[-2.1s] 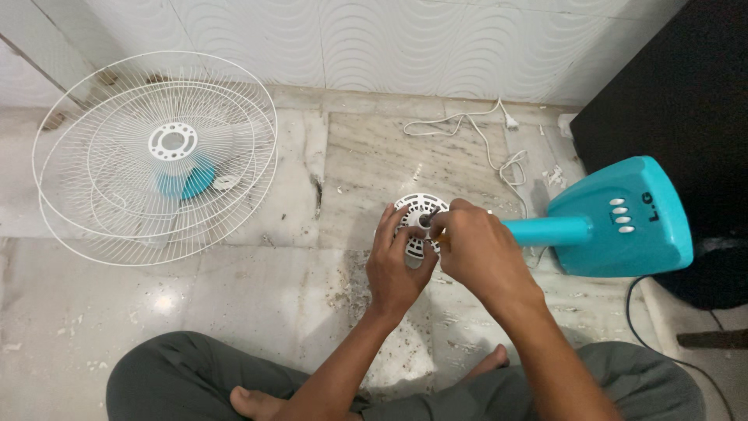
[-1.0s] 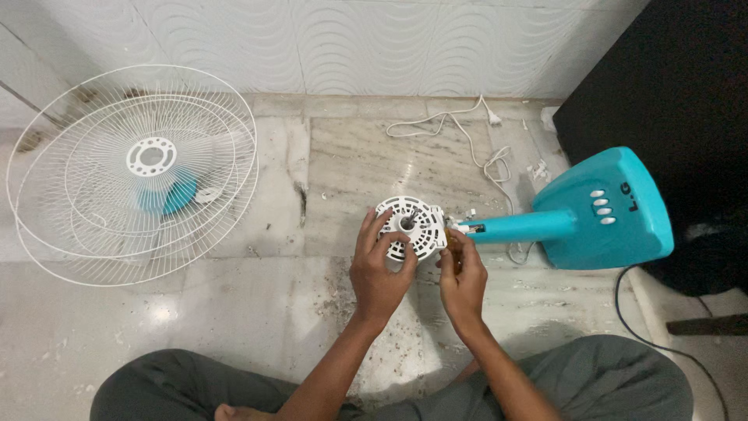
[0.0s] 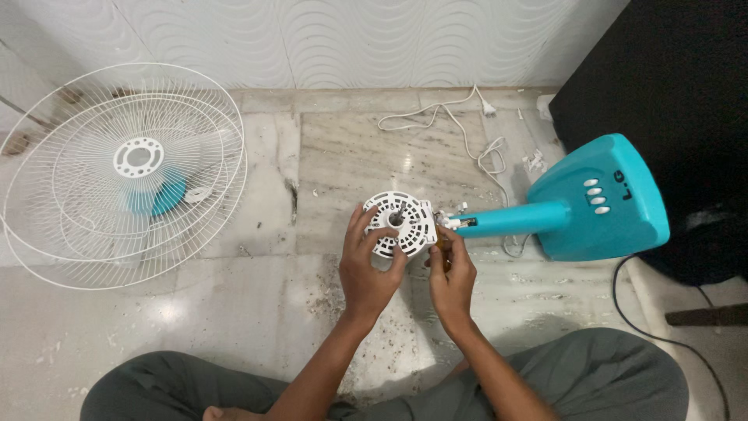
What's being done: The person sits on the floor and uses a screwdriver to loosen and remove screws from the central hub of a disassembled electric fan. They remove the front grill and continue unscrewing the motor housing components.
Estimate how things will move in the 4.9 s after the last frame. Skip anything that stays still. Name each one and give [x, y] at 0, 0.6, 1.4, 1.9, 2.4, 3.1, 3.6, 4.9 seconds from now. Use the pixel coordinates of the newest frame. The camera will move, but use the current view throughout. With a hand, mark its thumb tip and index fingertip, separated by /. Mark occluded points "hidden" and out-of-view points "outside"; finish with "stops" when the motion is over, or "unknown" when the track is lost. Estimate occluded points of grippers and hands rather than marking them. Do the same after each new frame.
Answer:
small metal screw: hidden hidden hidden hidden [350, 211] [237, 238] [248, 233] [252, 230]
left hand: [397, 249]/[394, 237] [396, 244]/[397, 238] [399, 243]/[396, 239] [399, 244]/[398, 237] [350, 217]/[348, 207] [244, 237]/[239, 230] [254, 230]/[248, 223] [256, 231]/[246, 219]

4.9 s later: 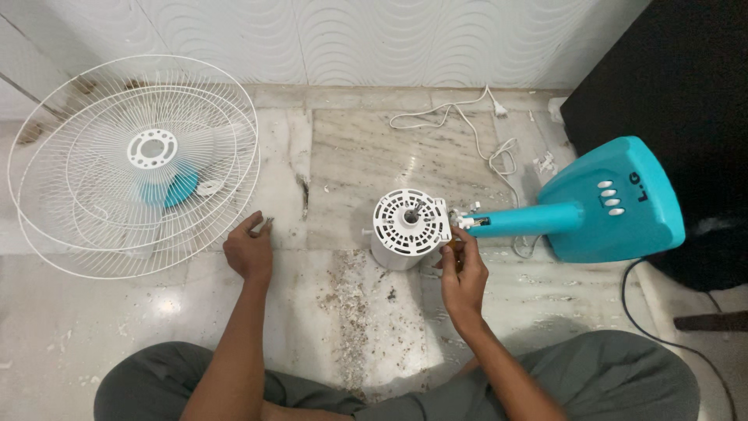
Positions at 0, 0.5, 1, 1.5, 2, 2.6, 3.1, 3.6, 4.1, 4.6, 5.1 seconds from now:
yellow-handled screwdriver: [456, 248] [452, 247] [455, 251] [454, 245] [426, 225] [424, 217] [423, 207] [422, 203] hidden hidden hidden
left hand: [268, 226]/[258, 214] [273, 217]/[263, 204] [394, 236]/[383, 206] [402, 239]/[392, 213] stops
right hand: [446, 248]/[452, 228] [444, 247]/[449, 228] [446, 246]/[450, 229] [441, 233]/[440, 227] [412, 221]/[417, 219] [406, 207]/[419, 217] [406, 193]/[418, 214] [401, 190]/[415, 207] [391, 210]/[411, 200] [390, 214]/[401, 198] [403, 210]/[416, 194]

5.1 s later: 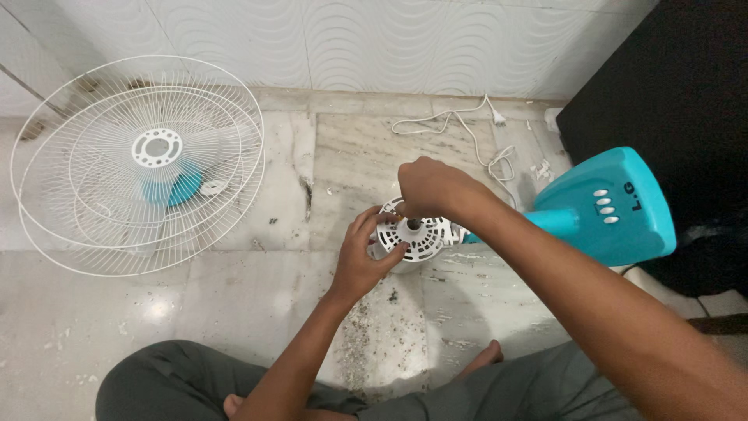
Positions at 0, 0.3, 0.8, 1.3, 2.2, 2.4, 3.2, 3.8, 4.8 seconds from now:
right hand: [407, 215]/[419, 200] [407, 217]/[417, 206] [398, 223]/[416, 210] [399, 226]/[405, 215] [395, 212]/[403, 208] [393, 213]/[400, 206] [399, 222]/[411, 209] stops

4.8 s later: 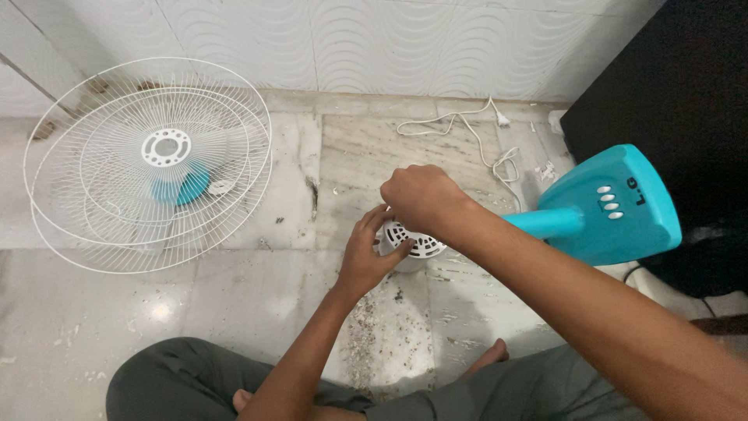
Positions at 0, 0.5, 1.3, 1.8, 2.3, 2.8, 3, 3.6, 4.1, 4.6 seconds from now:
right hand: [406, 213]/[409, 207] [410, 218]/[412, 206] [407, 218]/[416, 207] [414, 222]/[413, 208] [388, 213]/[416, 207] [412, 217]/[410, 204] [404, 219]/[408, 204] [408, 215]/[419, 207] [406, 212]/[404, 209] [414, 214]/[407, 213]

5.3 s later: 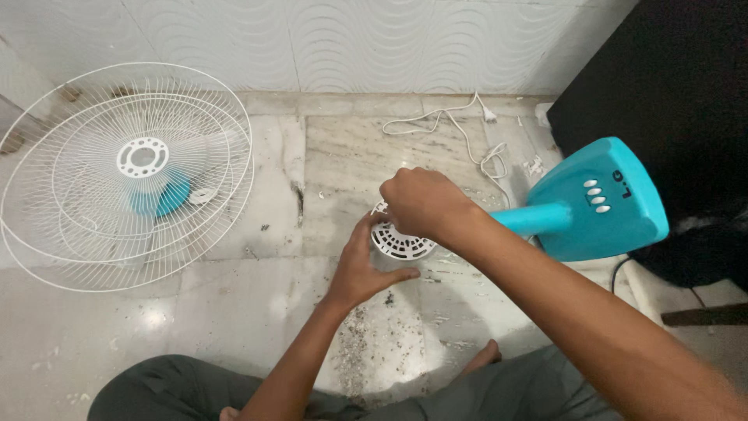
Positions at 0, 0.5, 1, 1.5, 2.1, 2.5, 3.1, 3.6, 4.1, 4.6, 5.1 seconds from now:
left hand: [414, 271]/[384, 216] [409, 233]/[379, 184] [410, 217]/[387, 172] [412, 208]/[392, 164] [413, 205]/[392, 159] stops
right hand: [395, 217]/[406, 210] [398, 186]/[400, 183] [407, 169]/[410, 164] [409, 152]/[407, 150] [414, 149]/[413, 145] [410, 152]/[420, 143] [405, 151]/[402, 146] [406, 155]/[413, 148] [413, 151]/[404, 143] [410, 155]/[415, 147] [414, 148]/[409, 143]

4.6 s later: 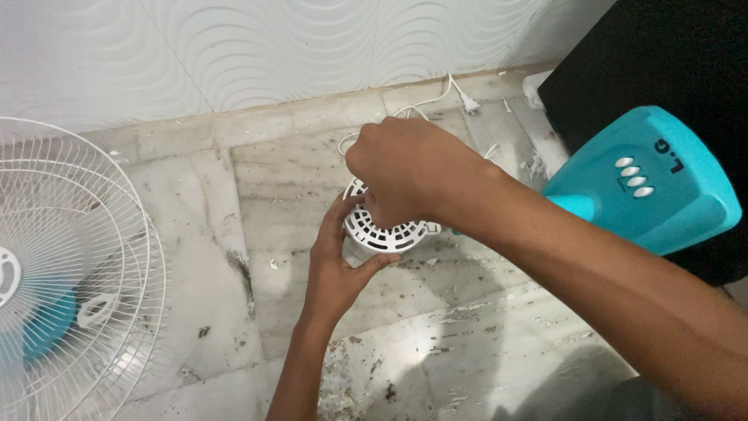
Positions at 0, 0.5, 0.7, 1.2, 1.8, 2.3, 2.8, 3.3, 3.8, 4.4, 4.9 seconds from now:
left hand: [400, 259]/[352, 193] [400, 260]/[354, 194] [399, 260]/[356, 196] [399, 260]/[355, 196] [403, 260]/[352, 196] [410, 262]/[352, 199] [410, 305]/[343, 240] [406, 363]/[332, 295] [389, 355]/[333, 296] [360, 333]/[332, 286] [342, 332]/[344, 308]
right hand: [390, 201]/[395, 186] [393, 188]/[385, 182] [388, 180]/[379, 181] [361, 188]/[373, 186] [389, 202]/[390, 181] [385, 216]/[376, 199] [392, 258]/[381, 241] [375, 308]/[366, 302] [349, 295]/[355, 294] [378, 335]/[364, 313] [390, 316]/[375, 306]

